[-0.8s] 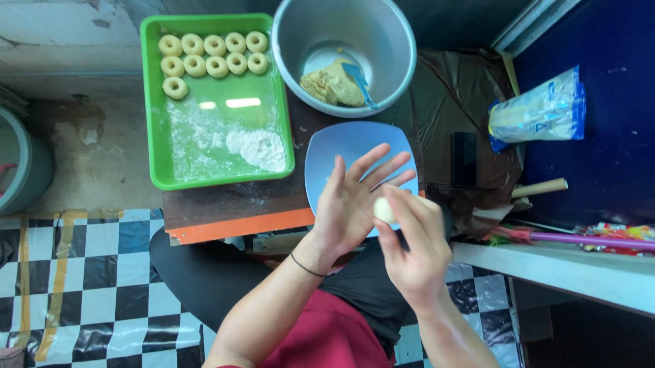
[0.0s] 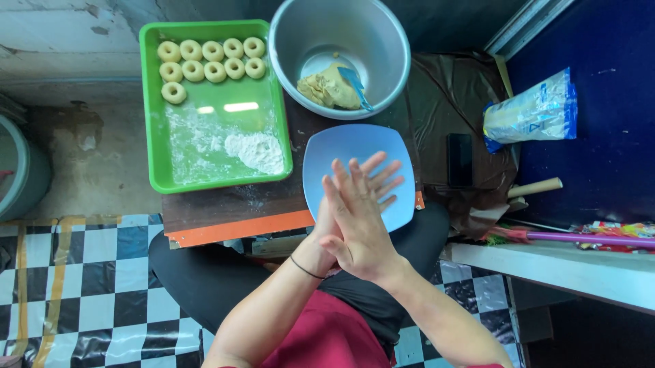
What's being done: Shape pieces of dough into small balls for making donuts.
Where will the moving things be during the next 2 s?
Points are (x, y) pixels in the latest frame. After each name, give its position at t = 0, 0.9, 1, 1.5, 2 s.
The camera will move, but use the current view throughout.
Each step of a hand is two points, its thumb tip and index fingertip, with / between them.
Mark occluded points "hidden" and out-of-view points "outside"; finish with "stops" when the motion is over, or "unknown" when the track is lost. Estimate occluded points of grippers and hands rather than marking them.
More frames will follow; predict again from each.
left hand: (333, 166)/(379, 152) (313, 156)/(367, 141) (313, 157)/(366, 144) (352, 197)/(349, 192) (342, 198)/(340, 192)
right hand: (317, 244)/(322, 175) (335, 216)/(338, 185) (331, 222)/(338, 191) (352, 203)/(351, 187) (346, 199)/(344, 184)

